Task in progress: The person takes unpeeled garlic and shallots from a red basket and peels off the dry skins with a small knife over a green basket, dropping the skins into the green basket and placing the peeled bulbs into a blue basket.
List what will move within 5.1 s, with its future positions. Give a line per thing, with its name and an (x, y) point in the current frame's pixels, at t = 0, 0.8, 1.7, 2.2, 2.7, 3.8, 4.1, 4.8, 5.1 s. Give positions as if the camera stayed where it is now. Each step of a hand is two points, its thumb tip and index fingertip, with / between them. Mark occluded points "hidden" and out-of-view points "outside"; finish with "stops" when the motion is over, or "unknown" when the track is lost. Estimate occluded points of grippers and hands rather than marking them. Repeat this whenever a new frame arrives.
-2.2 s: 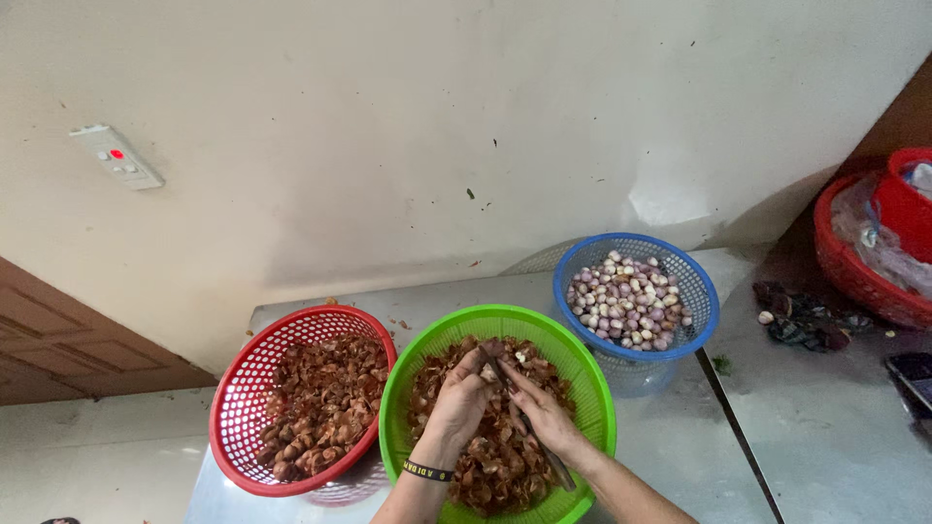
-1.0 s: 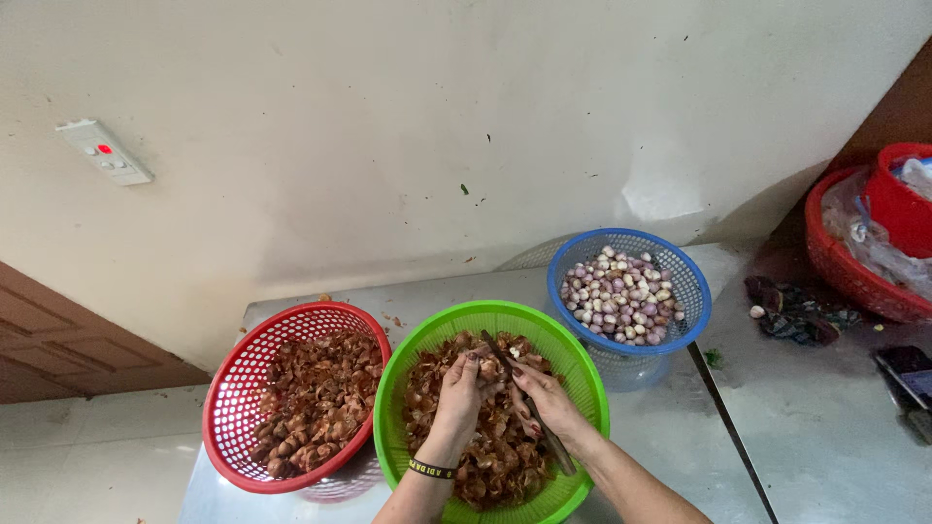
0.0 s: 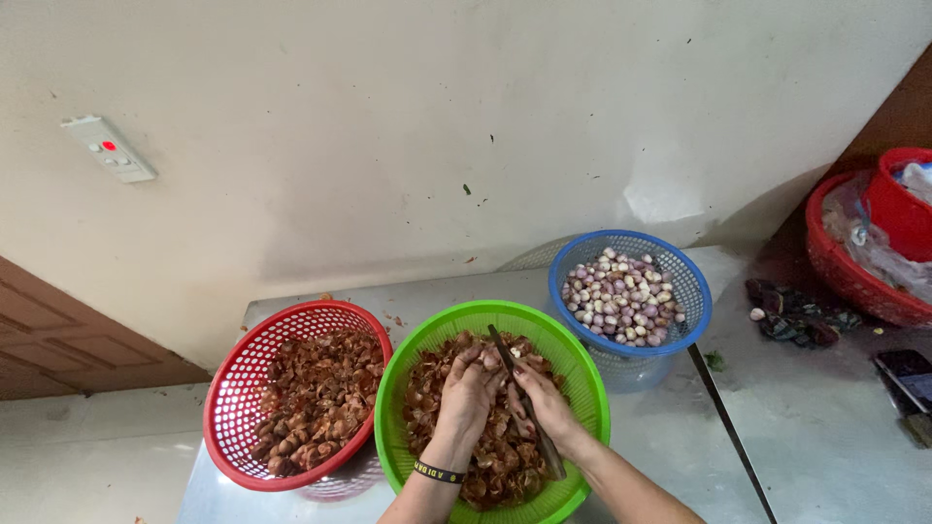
small dark knife: (524, 399) (528, 399) (505, 374) (624, 294) (597, 328) (505, 356) (522, 353) (507, 371) (512, 370)
small shallot: hidden hidden hidden hidden (298, 395) (482, 360) (500, 352) (473, 356) (486, 348)
left hand: (480, 359)/(482, 346) (484, 357)/(490, 346) (491, 361)/(507, 355) (379, 357)/(373, 344) (322, 370)/(309, 360) (487, 369)/(479, 343) (492, 359)/(498, 342) (480, 348)/(485, 337) (484, 343)/(488, 336)
right hand: (520, 378)/(507, 353) (523, 373)/(505, 355) (499, 380)/(495, 358) (602, 290)/(631, 251) (578, 312)/(581, 289) (494, 368)/(496, 348) (511, 361)/(511, 348) (499, 379)/(495, 340) (502, 360)/(497, 333)

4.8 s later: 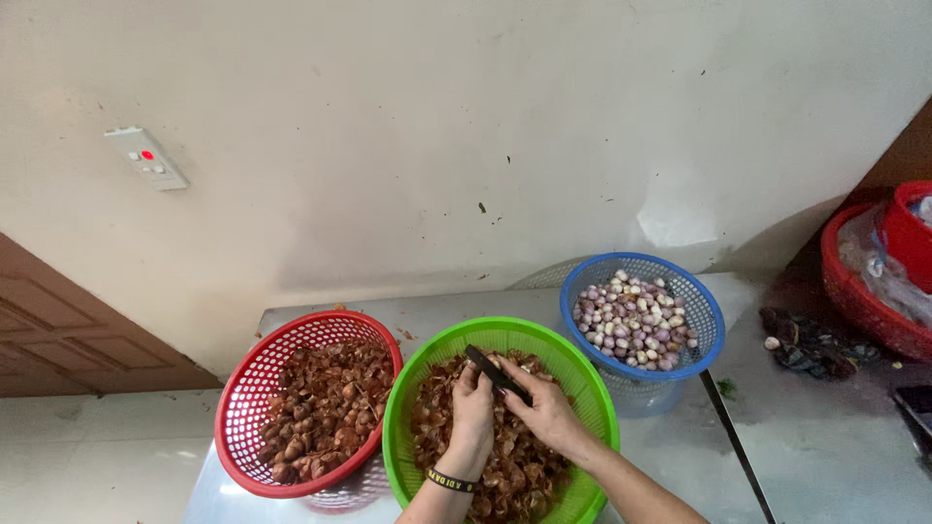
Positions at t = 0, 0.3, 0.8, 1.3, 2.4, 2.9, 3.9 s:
small dark knife: (515, 390) (520, 389) (537, 395) (533, 430) (533, 424) (537, 422) (557, 435)
small shallot: (482, 373) (495, 366) (493, 353) (484, 379) (492, 378) (497, 378) (481, 371)
left hand: (489, 365)/(494, 355) (493, 360)/(497, 353) (490, 364)/(498, 353) (490, 380)/(497, 377) (493, 387)/(499, 378) (489, 386)/(501, 373) (473, 372)/(482, 360)
right hand: (508, 398)/(505, 357) (511, 378)/(506, 351) (535, 378)/(525, 358) (521, 404)/(506, 375) (530, 400)/(511, 374) (537, 399)/(515, 393) (540, 400)/(532, 375)

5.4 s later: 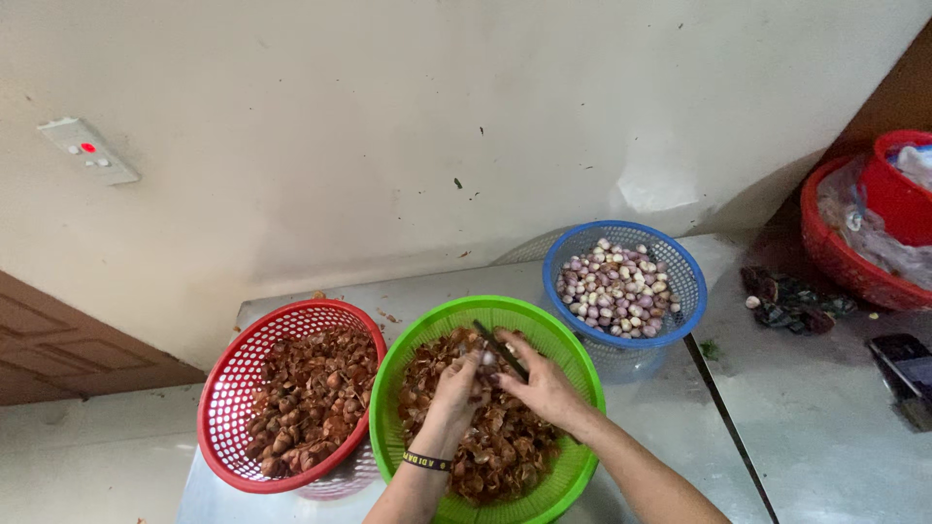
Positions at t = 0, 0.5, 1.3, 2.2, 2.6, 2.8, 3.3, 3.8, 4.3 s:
small dark knife: (518, 370) (577, 337) (533, 407) (507, 389) (505, 377) (504, 375) (505, 376) (502, 364) (521, 383)
left hand: (477, 350)/(487, 360) (481, 362)/(484, 347) (474, 358)/(481, 345) (472, 354)/(475, 341) (477, 353)/(480, 346) (474, 350)/(477, 343) (471, 349)/(475, 341) (476, 351)/(478, 345) (478, 352)/(486, 337)
right hand: (502, 382)/(505, 343) (577, 300)/(563, 322) (511, 376)/(497, 358) (495, 392)/(494, 343) (498, 385)/(500, 345) (495, 379)/(493, 344) (498, 384)/(493, 345) (496, 373)/(494, 342) (515, 360)/(501, 342)

